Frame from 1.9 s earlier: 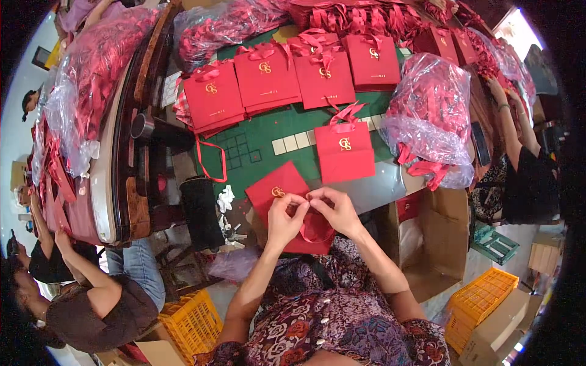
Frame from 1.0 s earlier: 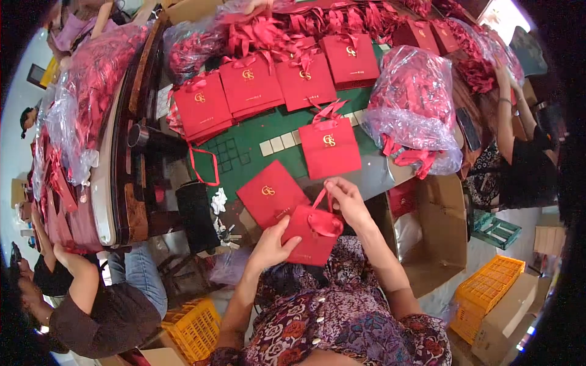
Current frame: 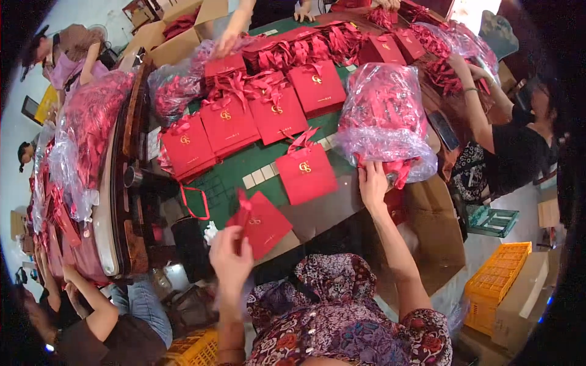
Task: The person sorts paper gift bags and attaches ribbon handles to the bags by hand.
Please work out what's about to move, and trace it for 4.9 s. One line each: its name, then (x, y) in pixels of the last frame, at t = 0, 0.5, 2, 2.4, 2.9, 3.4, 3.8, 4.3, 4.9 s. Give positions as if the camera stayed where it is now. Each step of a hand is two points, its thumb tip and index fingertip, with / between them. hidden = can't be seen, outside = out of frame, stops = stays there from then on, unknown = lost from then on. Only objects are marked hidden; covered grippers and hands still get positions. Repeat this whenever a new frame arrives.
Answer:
red paper gift bag: (238, 229) (270, 231) (277, 231) (281, 236) (283, 238) stops
red ribbon: (243, 199) (267, 197) (265, 198) (265, 197) (271, 202) (269, 202) (272, 210) (272, 209) (271, 201)
red ribbon: (364, 163) (346, 179) (308, 239) (299, 244) (302, 249) (298, 247) (296, 238) (293, 233) (289, 228)
left hand: (246, 240)/(240, 230) (299, 240)/(290, 229) (272, 230)/(273, 224) (280, 223)/(275, 208) (279, 221)/(279, 217) (282, 222)/(280, 216) (288, 231)/(286, 227) (289, 230)/(288, 228) (273, 227)/(272, 212)
right hand: (363, 169)/(366, 164) (338, 200)/(339, 197) (308, 221)/(307, 223) (292, 222)/(297, 223) (290, 223)/(297, 226) (290, 223)/(296, 219) (298, 223)/(297, 223) (295, 218)/(295, 218) (294, 219)/(294, 214)

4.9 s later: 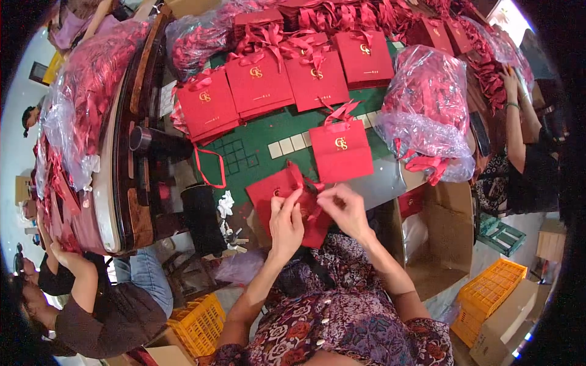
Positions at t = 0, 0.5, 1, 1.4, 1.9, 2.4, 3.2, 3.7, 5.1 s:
red paper gift bag: (307, 223) (296, 226) (300, 223) (298, 224) (297, 225) (298, 225) (303, 225) (313, 225) (317, 228)
red ribbon: (315, 209) (316, 212) (309, 208) (305, 204) (304, 203) (299, 203) (315, 226) (316, 216) (321, 216)
left hand: (297, 206)/(299, 189) (307, 222)/(301, 192) (289, 207)/(290, 186) (290, 206)/(291, 195) (290, 207)/(294, 198) (292, 208)/(290, 200) (299, 216)/(296, 211) (298, 208)/(292, 201) (312, 205)/(310, 203)
right hand: (322, 200)/(323, 195) (306, 214)/(307, 211) (312, 207)/(313, 203) (303, 205)/(308, 202) (298, 206)/(305, 205) (301, 203)/(304, 199) (303, 206)/(300, 204) (334, 178)/(338, 180) (321, 197)/(318, 193)

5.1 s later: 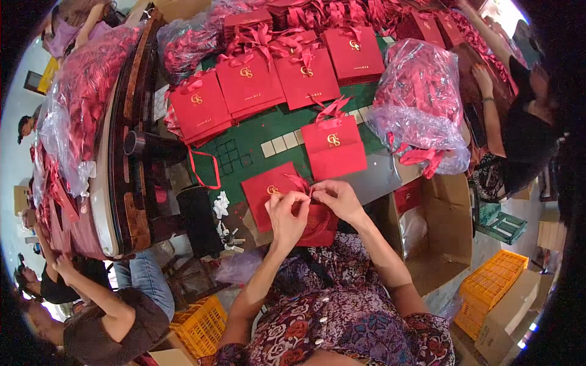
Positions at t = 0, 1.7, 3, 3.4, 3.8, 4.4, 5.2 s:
red paper gift bag: (313, 225) (319, 151) (335, 148) stops
red paper gift bag: (272, 192) (272, 192) (284, 203) (290, 214) stops
red ribbon: (297, 181) (326, 107) stops
red ribbon: (316, 212) (312, 119) (335, 122) stops
red ribbon: hidden hidden (358, 170) (360, 190) stops
left hand: (307, 202)/(305, 200) (294, 147)/(288, 130) (281, 196)/(269, 178) (285, 204)/(284, 191) (291, 204)/(288, 191) (293, 204)/(293, 193) (291, 204)/(284, 196)
right hand: (315, 194)/(313, 190) (376, 179)/(375, 175) (316, 214)/(318, 210) (299, 198)/(303, 195) (301, 197)/(304, 194) (303, 196)/(306, 193) (299, 195)/(300, 188)

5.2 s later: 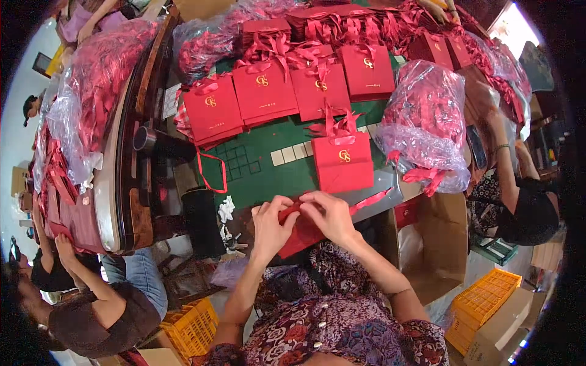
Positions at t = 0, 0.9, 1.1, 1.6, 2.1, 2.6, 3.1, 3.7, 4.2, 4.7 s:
red ribbon: (363, 203) (327, 218) (310, 213) (313, 209) (310, 205) (319, 218) (308, 210) (309, 206) (304, 200) (302, 201)
left hand: (296, 213)/(290, 205) (313, 228)/(308, 223) (300, 217)/(293, 215) (296, 204)/(289, 201) (317, 219)/(316, 197) (310, 218)/(310, 214) (317, 233)/(316, 225) (307, 226)/(308, 223) (281, 212)/(279, 196) (278, 209)/(279, 206)
right hand: (305, 206)/(306, 199) (319, 187)/(316, 185) (326, 209)/(323, 198) (332, 225)/(336, 219) (320, 216)/(316, 210) (332, 220)/(335, 213) (319, 237)/(311, 227) (315, 221)/(311, 219) (293, 209)/(295, 204) (290, 214)/(294, 211)

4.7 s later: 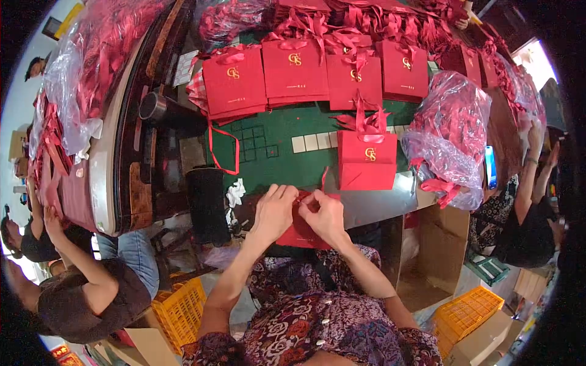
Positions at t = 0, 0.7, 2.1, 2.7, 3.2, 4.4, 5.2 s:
red ribbon: (318, 193) (314, 199) (314, 227) (311, 217) (310, 218) (326, 215) (338, 192)
left hand: (292, 199)/(293, 195) (290, 208)/(290, 206) (298, 217)/(295, 214) (296, 194)/(290, 188) (300, 192)/(293, 192) (290, 223)/(286, 200) (284, 233)/(281, 208)
right hand: (303, 205)/(307, 203) (295, 213)/(300, 211) (303, 195)/(302, 197) (318, 188)/(324, 187) (312, 190)/(318, 187) (345, 186)/(343, 188) (360, 177)/(356, 178)

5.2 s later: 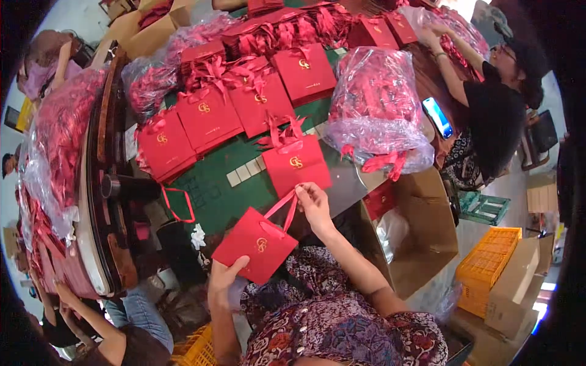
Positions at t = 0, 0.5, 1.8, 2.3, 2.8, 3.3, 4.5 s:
red paper gift bag: (255, 246) (210, 214) (266, 242) (272, 243) (272, 241) (271, 242) (262, 237)
red ribbon: (285, 207) (224, 188) (246, 205) (248, 206) (249, 208) (252, 211) (246, 195)
red ribbon: hidden (351, 152) (327, 205) (329, 204) (327, 202) (326, 202) (279, 221)
left hand: (248, 258)/(240, 238) (210, 232)/(200, 226) (266, 229)/(260, 219) (267, 229)/(266, 221) (262, 229)/(263, 222) (273, 231)/(268, 228) (256, 216)/(249, 210)
right hand: (299, 186)/(297, 188) (351, 168)/(347, 158) (277, 228)/(278, 223) (276, 225)/(277, 221) (276, 228)/(279, 220) (279, 223)/(278, 219) (288, 226)/(291, 222)

